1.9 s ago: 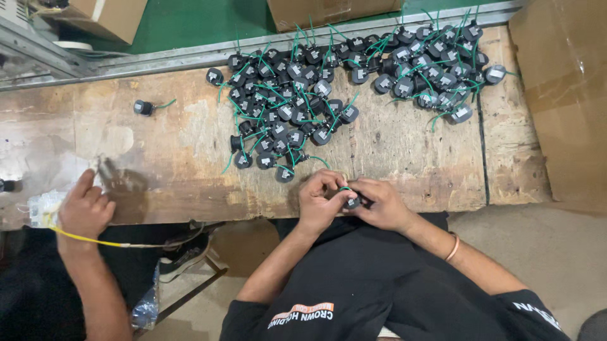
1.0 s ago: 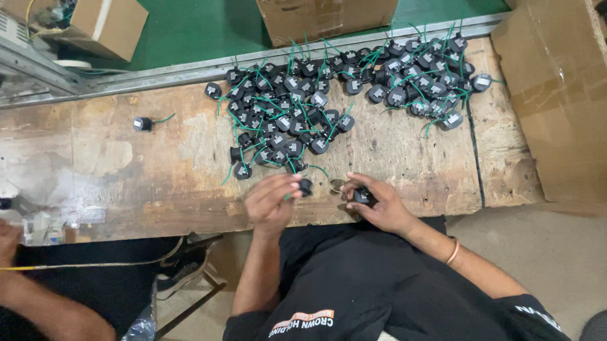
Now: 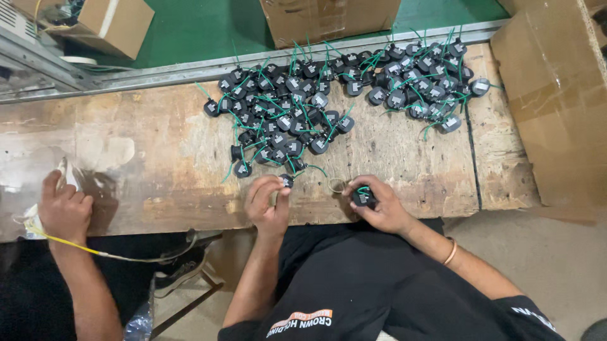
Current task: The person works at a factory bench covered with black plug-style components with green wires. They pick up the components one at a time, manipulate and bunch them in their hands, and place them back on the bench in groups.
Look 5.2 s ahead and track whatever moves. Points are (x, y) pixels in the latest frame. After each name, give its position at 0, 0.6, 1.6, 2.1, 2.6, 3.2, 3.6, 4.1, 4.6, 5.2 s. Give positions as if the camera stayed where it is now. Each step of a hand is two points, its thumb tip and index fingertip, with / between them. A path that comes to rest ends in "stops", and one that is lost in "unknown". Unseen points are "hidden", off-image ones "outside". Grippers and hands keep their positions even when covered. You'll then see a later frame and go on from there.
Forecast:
black component with green wire: (285, 181) (293, 187) (378, 190) (370, 211) (375, 205) (370, 208) (363, 215) (376, 203) (386, 192) (379, 196)
black component with green wire: (243, 170) (243, 170) (243, 170) (244, 176) (273, 187) (352, 201) (346, 214) (358, 198) (371, 181) (364, 186)
black component with green wire: hidden hidden hidden hidden (277, 159) (277, 159) (277, 159) (277, 159) (278, 158) (349, 199)
left hand: (296, 187)/(288, 186) (291, 191)/(287, 187) (276, 192)/(264, 182) (253, 180)/(242, 170) (277, 189)/(271, 186) (346, 207)/(340, 201) (348, 206)/(336, 205) (312, 195)/(309, 195) (283, 169)/(284, 158) (342, 191)/(341, 192)
right hand: (353, 206)/(350, 188) (351, 204)/(349, 188) (372, 207)/(370, 188) (348, 224)/(351, 210) (352, 216)/(349, 194) (347, 218)/(348, 194) (344, 222)/(344, 201) (350, 213)/(352, 194) (369, 200)/(363, 176) (359, 204)/(354, 179)

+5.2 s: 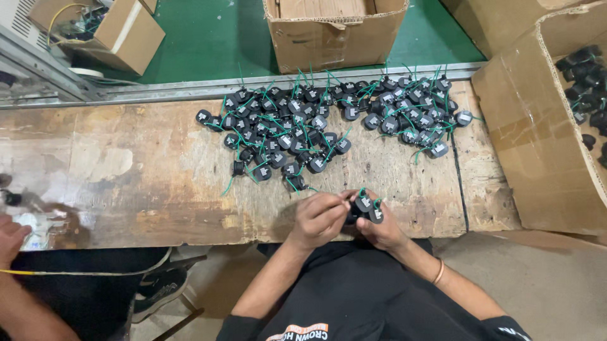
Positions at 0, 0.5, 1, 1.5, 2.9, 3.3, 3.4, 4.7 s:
black component with green wire: (376, 214) (382, 219) (383, 213) (385, 208) (455, 186) hidden hidden hidden
black component with green wire: (362, 204) (369, 210) (371, 205) (375, 202) (448, 172) hidden hidden hidden
black component with green wire: (350, 214) (353, 221) (353, 219) (357, 213) (425, 176) hidden hidden hidden
black component with green wire: (294, 183) (294, 183) (294, 183) (294, 183) (301, 184) (302, 186) (302, 190) (355, 221)
left hand: (343, 207)/(343, 207) (353, 220)/(342, 210) (291, 194)/(295, 178) (276, 176)/(277, 170) (308, 185)/(297, 175) (300, 182)/(283, 163) (312, 187)/(286, 165) (344, 220)/(345, 215)
right hand: (358, 221)/(352, 198) (360, 225)/(357, 207) (363, 222)/(358, 206) (369, 213)/(362, 195) (427, 192)/(444, 168) outside (564, 127)/(582, 111) (344, 231)/(339, 214)

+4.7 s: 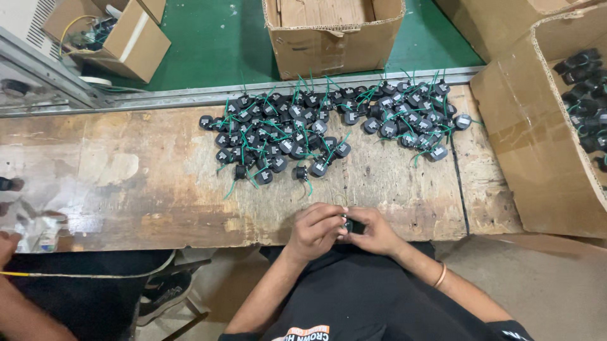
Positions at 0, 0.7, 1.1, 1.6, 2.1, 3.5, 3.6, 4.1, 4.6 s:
black component with green wire: (301, 173) (302, 177) (292, 185) (353, 220) (350, 226) (362, 222) (361, 226) (364, 225) (364, 215)
black component with green wire: (318, 168) (318, 168) (318, 168) (318, 168) (318, 168) (350, 221) (347, 226) (350, 222) (380, 219)
left hand: (341, 224)/(342, 219) (303, 199)/(300, 181) (281, 178)/(283, 174) (345, 211)/(352, 208) (347, 218)/(336, 216) (346, 222)/(342, 215) (348, 221)/(339, 215) (344, 225)/(339, 217) (290, 203)/(284, 201)
right hand: (342, 235)/(338, 218) (346, 228)/(342, 214) (349, 226)/(341, 212) (344, 227)/(342, 203) (343, 231)/(344, 214) (347, 228)/(347, 214) (345, 230)/(344, 215) (347, 228)/(346, 211) (353, 228)/(364, 220)

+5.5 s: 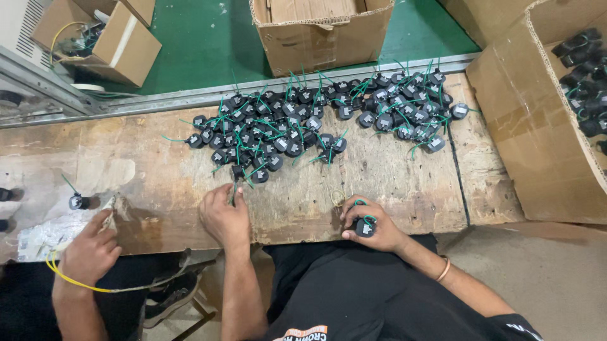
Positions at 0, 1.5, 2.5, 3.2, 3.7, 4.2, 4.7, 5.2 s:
black component with green wire: (365, 226) (366, 225) (371, 210) (373, 208) (370, 209) (375, 212) (381, 200) (379, 202)
black component with green wire: (237, 173) (348, 221) (356, 202) (358, 200) (356, 201) (361, 205) (371, 190) (371, 188)
black component with green wire: (259, 175) (259, 175) (260, 179) (255, 191) (344, 214) (346, 218) (352, 200) (351, 188)
black component with green wire: (326, 155) (326, 155) (326, 155) (326, 155) (326, 155) (326, 155) (323, 167) (350, 206)
left hand: (238, 191)/(229, 185) (342, 214)/(343, 208) (268, 184)/(258, 181) (258, 195)/(256, 185) (338, 203)/(338, 197) (342, 211)/(331, 208) (317, 172)/(320, 163) (345, 195)/(344, 189)
right hand: (343, 237)/(349, 227) (345, 233)/(344, 209) (356, 220)/(349, 198) (359, 217)/(353, 193) (354, 217)/(348, 195) (355, 220)/(348, 200) (364, 205)/(362, 180) (359, 209)/(364, 181)

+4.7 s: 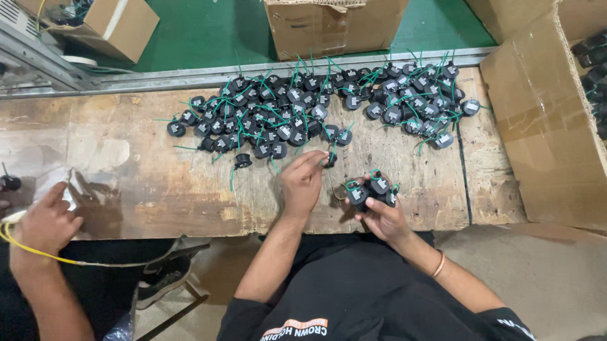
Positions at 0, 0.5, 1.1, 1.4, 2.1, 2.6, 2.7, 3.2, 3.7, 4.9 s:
black component with green wire: (329, 159) (355, 201) (351, 210) (362, 205) hidden hidden hidden hidden hidden hidden
black component with green wire: (243, 160) (243, 160) (243, 160) (243, 160) (243, 160) (253, 165) (252, 165) (292, 192) (337, 223) (347, 205)
black component with green wire: (278, 150) (278, 150) (278, 150) (278, 150) (278, 150) (278, 150) (278, 150) (278, 150) (278, 150) (318, 208)
left hand: (323, 164)/(326, 155) (350, 190)/(351, 183) (344, 206)/(333, 202) (281, 196)/(273, 193) (269, 176)/(252, 163) (266, 167)/(235, 150) (268, 166)/(236, 149) (270, 174)/(266, 167) (336, 212)/(339, 205) (309, 195)/(310, 188)
right hand: (369, 201)/(368, 175) (363, 205)/(370, 176) (360, 210)/(367, 184) (370, 201)/(377, 173) (580, 131)/(594, 117) (340, 220)/(335, 217) (343, 218)/(338, 216) (342, 217)/(335, 207) (338, 232)/(333, 212) (340, 220)/(336, 189)

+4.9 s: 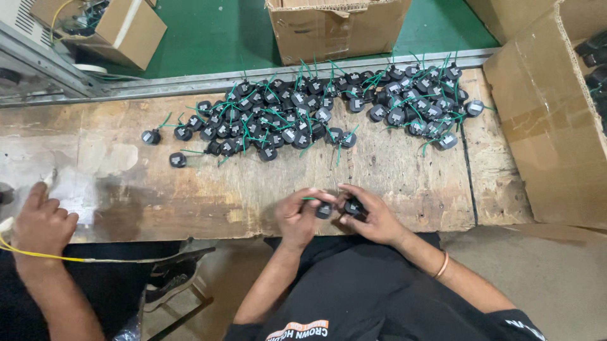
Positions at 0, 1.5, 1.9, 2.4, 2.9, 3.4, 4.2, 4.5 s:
black component with green wire: (323, 209) (354, 210) (358, 210) hidden hidden hidden hidden hidden
black component with green wire: (267, 152) (267, 152) (288, 179) (351, 215) (349, 215) (363, 215) (366, 219) (369, 214)
black component with green wire: (275, 140) (275, 140) (275, 140) (275, 140) (275, 140) (302, 166) (351, 214) (354, 206)
left hand: (315, 196)/(315, 189) (311, 176)/(299, 174) (302, 172)/(290, 169) (351, 204)/(349, 196) (348, 206)/(342, 201) (307, 162)/(289, 145) (350, 203)/(354, 199) (351, 213)/(344, 205)
right hand: (346, 221)/(341, 190) (344, 219)/(347, 206) (347, 216)/(344, 203) (344, 225)/(343, 203) (346, 222)/(345, 204) (344, 222)/(357, 211) (346, 229)/(349, 197) (346, 220)/(349, 200)

